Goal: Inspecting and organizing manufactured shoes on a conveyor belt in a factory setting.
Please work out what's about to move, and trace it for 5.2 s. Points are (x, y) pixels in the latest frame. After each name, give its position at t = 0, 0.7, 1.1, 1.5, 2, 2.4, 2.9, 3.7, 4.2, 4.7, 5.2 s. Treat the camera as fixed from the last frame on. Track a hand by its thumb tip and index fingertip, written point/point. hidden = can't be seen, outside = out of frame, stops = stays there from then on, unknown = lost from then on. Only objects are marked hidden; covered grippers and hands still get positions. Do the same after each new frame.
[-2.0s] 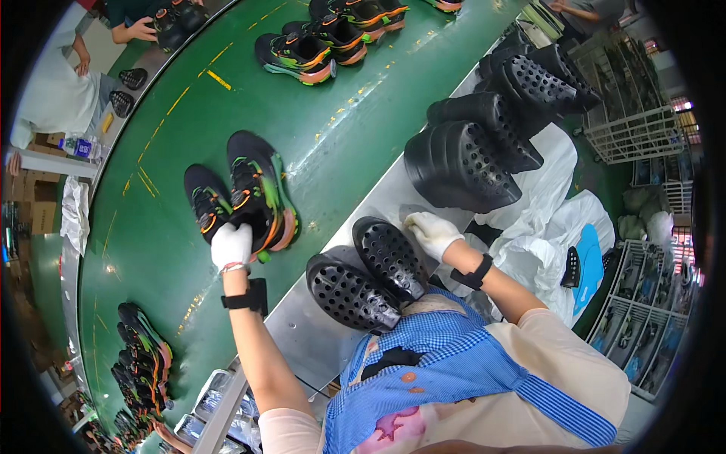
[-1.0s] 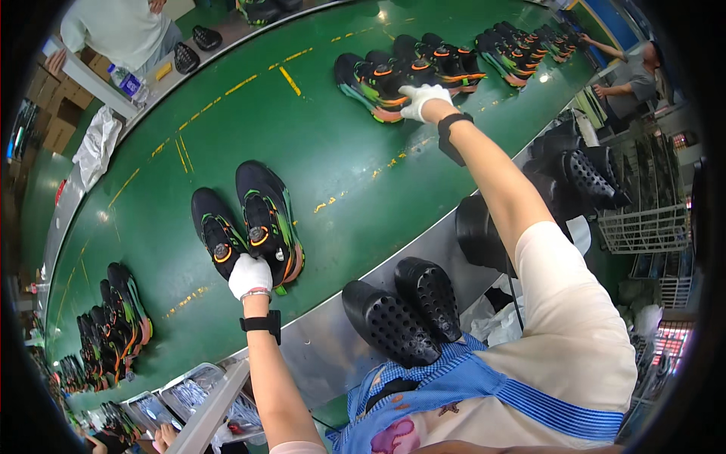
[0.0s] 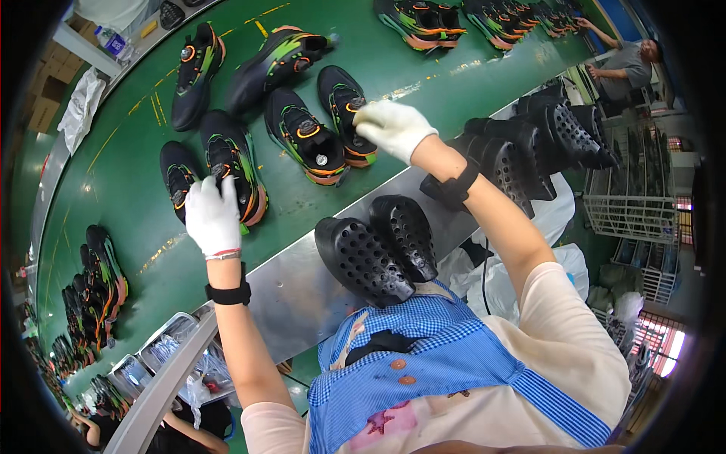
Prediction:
black sneaker with green and orange trim: (181, 179) (169, 189) stops
black sneaker with green and orange trim: (234, 165) (221, 182) stops
black sneaker with green and orange trim: (304, 136) (308, 139) (305, 129) (310, 142) (279, 132) (279, 132) (279, 132) (279, 132) (279, 132) (279, 132) (242, 171)
black sneaker with green and orange trim: (346, 113) (347, 113) (348, 109) (345, 116) (332, 104) (332, 104) (332, 104) (332, 104) (332, 104) (332, 104) (287, 154)
black sneaker with green and orange trim: (276, 66) (276, 66) (276, 66) (276, 66) (258, 76) (248, 72) (302, 84) (321, 107) (308, 107) (301, 113) (301, 113)
black sneaker with green and orange trim: (197, 75) (197, 75) (197, 75) (197, 75) (197, 75) (197, 75) (197, 75) (176, 88) (303, 31) (351, 86) (339, 90)
left hand: (228, 181)/(214, 184) (296, 109)/(284, 103) (291, 87)/(285, 88) (298, 117)/(292, 108) (233, 127)/(198, 105) (229, 102)/(209, 99) (251, 82)/(257, 69) (178, 110)/(153, 96) (280, 39)/(299, 14) (296, 87)/(298, 72) (295, 180)/(273, 200)
right hand: (360, 129)/(358, 124) (343, 93)/(337, 85) (334, 76)/(331, 79) (338, 105)/(331, 98) (386, 145)/(382, 134) (390, 143)/(390, 136) (361, 74)/(343, 55) (344, 122)/(347, 122) (336, 124)/(340, 124) (386, 105)/(391, 93) (366, 110)/(372, 91)

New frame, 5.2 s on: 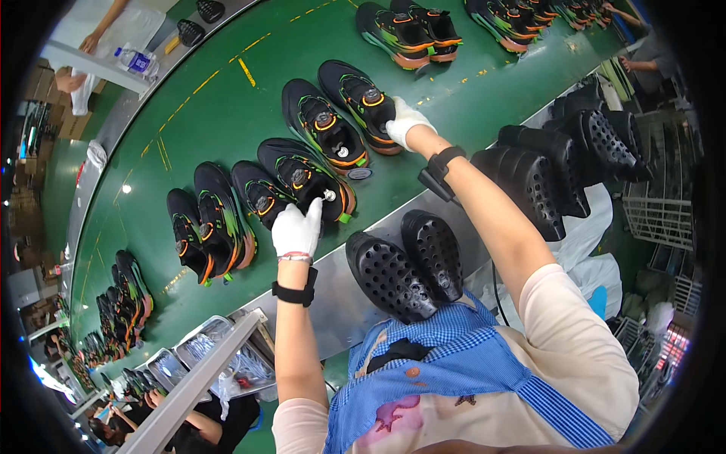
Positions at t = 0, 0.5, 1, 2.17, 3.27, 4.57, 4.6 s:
black sneaker with green and orange trim: (263, 196) (237, 186) (228, 188) (226, 190) (274, 149) stops
black sneaker with green and orange trim: (306, 179) (282, 179) (271, 179) (265, 182) (305, 133) stops
black sneaker with green and orange trim: (361, 104) (351, 114) (337, 125) (341, 132) stops
black sneaker with green and orange trim: (394, 35) (394, 35) (394, 35) (375, 65) (373, 102) (372, 116) (370, 116)
black sneaker with green and orange trim: (428, 26) (428, 26) (428, 26) (411, 51) (431, 94) (427, 87) (425, 91)
left hand: (320, 200)/(299, 220) (274, 196)/(266, 201) (261, 196)/(256, 207) (254, 205)/(251, 212) (391, 129)/(400, 106) (375, 106)/(375, 97) (376, 118)/(378, 106)
right hand: (391, 123)/(397, 102) (381, 135)/(385, 113) (358, 150)/(367, 136) (392, 96)/(401, 87) (395, 159)/(405, 151) (394, 157)/(402, 152) (395, 164)/(402, 159)

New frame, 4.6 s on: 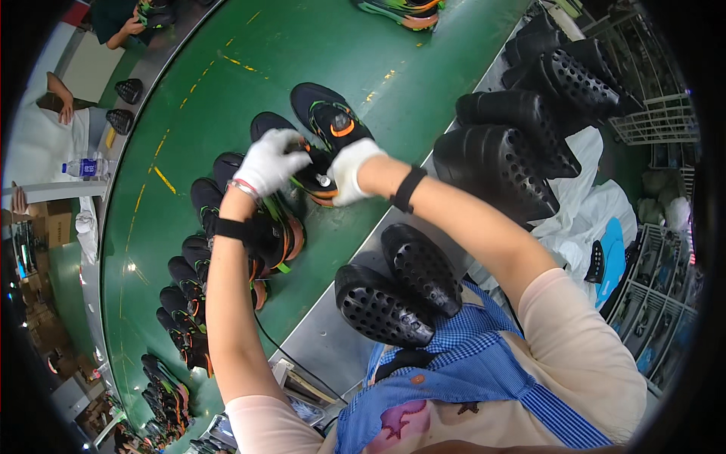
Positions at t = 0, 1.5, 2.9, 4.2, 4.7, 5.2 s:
black sneaker with green and orange trim: (208, 202) (208, 202) (218, 263) (218, 264) (216, 265) (216, 270)
black sneaker with green and orange trim: (272, 221) (272, 221) (247, 230) (246, 231) (243, 234) (243, 238)
black sneaker with green and orange trim: (295, 159) (266, 165) (265, 180) (262, 190) (259, 194) (257, 196)
black sneaker with green and orange trim: (330, 119) (315, 129) (303, 146) (293, 156) (289, 159) (288, 163)
left hand: (303, 158)/(301, 141) (324, 151)/(325, 126) (267, 242)/(237, 242) (262, 249)/(229, 244) (260, 253)/(230, 248) (256, 258)/(224, 252)
right hand: (341, 199)/(349, 186) (325, 212)/(331, 194) (309, 218)/(319, 201) (302, 233)/(310, 212) (300, 236)/(308, 214) (296, 239)/(304, 221)

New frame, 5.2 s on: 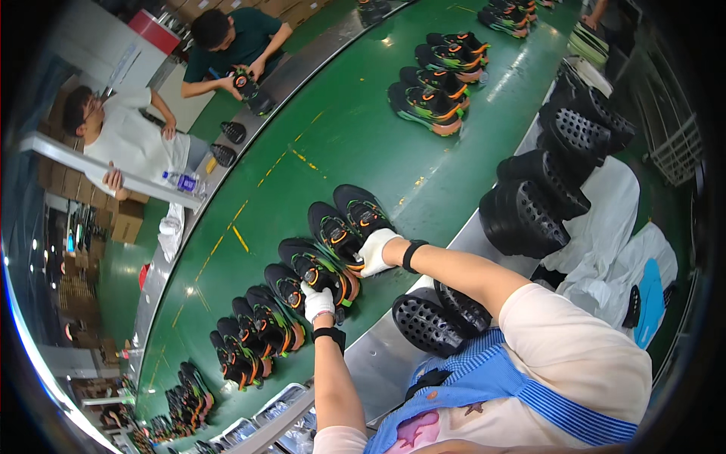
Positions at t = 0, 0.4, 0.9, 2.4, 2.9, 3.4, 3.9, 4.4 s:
black sneaker with green and orange trim: (289, 291) (284, 289) (283, 293) (281, 299) (280, 309) stops
black sneaker with green and orange trim: (319, 270) (315, 274) (312, 276) (310, 279) (296, 288) stops
black sneaker with green and orange trim: (337, 236) (333, 238) (330, 239) (326, 249) (325, 253) (318, 249) (316, 253) (306, 269)
black sneaker with green and orange trim: (364, 215) (363, 217) (360, 220) (353, 228) (353, 238) (344, 230) stops
black sneaker with green and orange trim: (425, 109) (425, 109) (425, 109) (425, 109) (403, 121) (409, 122) (386, 197) (384, 213)
black sneaker with green and orange trim: (434, 85) (434, 85) (434, 85) (434, 85) (415, 94) (421, 91) (408, 153) (400, 182)
left hand: (325, 290)/(299, 281) (319, 292)/(296, 280) (316, 296)/(293, 285) (313, 299)/(292, 288) (333, 296)/(319, 288) (370, 275)/(347, 260) (351, 271)/(339, 251) (380, 227)/(373, 206)
right hand: (363, 274)/(371, 263) (364, 275)/(367, 267) (361, 278)/(363, 270) (360, 285)/(353, 272) (427, 115)/(429, 111) (438, 115)/(440, 111) (419, 186)/(419, 180) (413, 191)/(412, 187)

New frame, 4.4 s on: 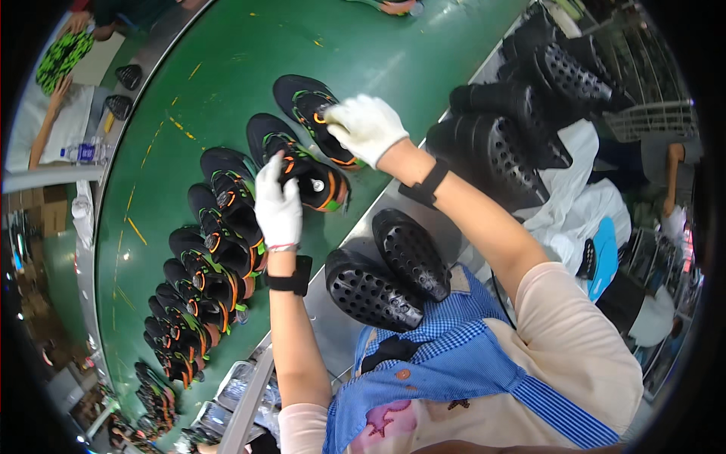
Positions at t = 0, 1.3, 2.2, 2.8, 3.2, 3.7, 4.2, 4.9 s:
black sneaker with green and orange trim: (220, 232) (220, 232) (220, 232) (220, 232) (220, 232) (220, 232) (220, 232) (205, 240)
black sneaker with green and orange trim: (236, 199) (236, 199) (236, 199) (236, 199) (236, 199) (236, 199) (236, 199) (228, 224)
black sneaker with green and orange trim: (296, 162) (278, 146) (282, 198) (282, 198) (282, 198) (267, 185) (246, 187) (246, 187)
black sneaker with green and orange trim: (315, 118) (325, 110) (308, 137) (322, 129) (309, 134) (305, 138) (282, 124) (270, 137)
left hand: (291, 181)/(280, 153) (246, 106)/(248, 112) (302, 141)/(295, 119) (293, 96)/(290, 92) (293, 127)/(287, 115) (280, 209)/(263, 200) (231, 271)/(216, 267) (237, 241)/(239, 245)
right hand: (335, 130)/(333, 124) (274, 76)/(278, 83) (318, 146)/(309, 121) (311, 102)/(309, 99) (313, 124)/(309, 112) (328, 150)/(319, 128) (297, 136)/(300, 122) (291, 178)/(299, 162)

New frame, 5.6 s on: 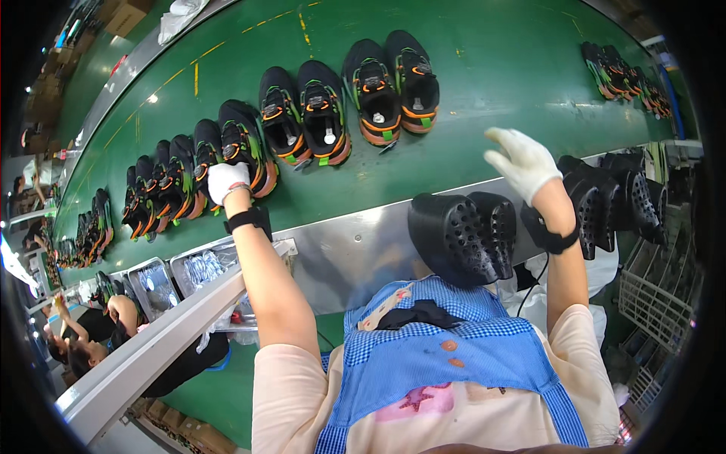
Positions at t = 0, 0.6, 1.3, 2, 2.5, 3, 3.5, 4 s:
black sneaker with green and orange trim: (246, 148) (240, 139) (232, 143) stops
black sneaker with green and orange trim: (284, 117) (284, 117) (271, 116) (268, 118) (262, 123) stops
black sneaker with green and orange trim: (323, 112) (323, 112) (317, 112) (313, 114) (304, 115) stops
black sneaker with green and orange trim: (372, 93) (372, 93) (372, 93) (372, 93) (357, 93) (361, 90) (338, 93) (343, 93)
black sneaker with green and orange trim: (413, 82) (413, 82) (413, 82) (413, 82) (399, 89) (400, 89) (381, 92) (385, 88)
left hand: (240, 165)/(222, 173) (224, 150)/(208, 140) (333, 157)/(320, 150) (331, 154)/(312, 144) (370, 145)/(358, 140) (375, 113)/(363, 112) (385, 109)/(380, 100) (399, 117)/(395, 113)
right hand: (489, 152)/(491, 134) (528, 210)/(530, 199) (520, 235)/(520, 233) (507, 242)/(512, 231) (509, 242)/(513, 232) (509, 242)/(513, 232) (508, 238)/(516, 234) (510, 228)/(516, 227)

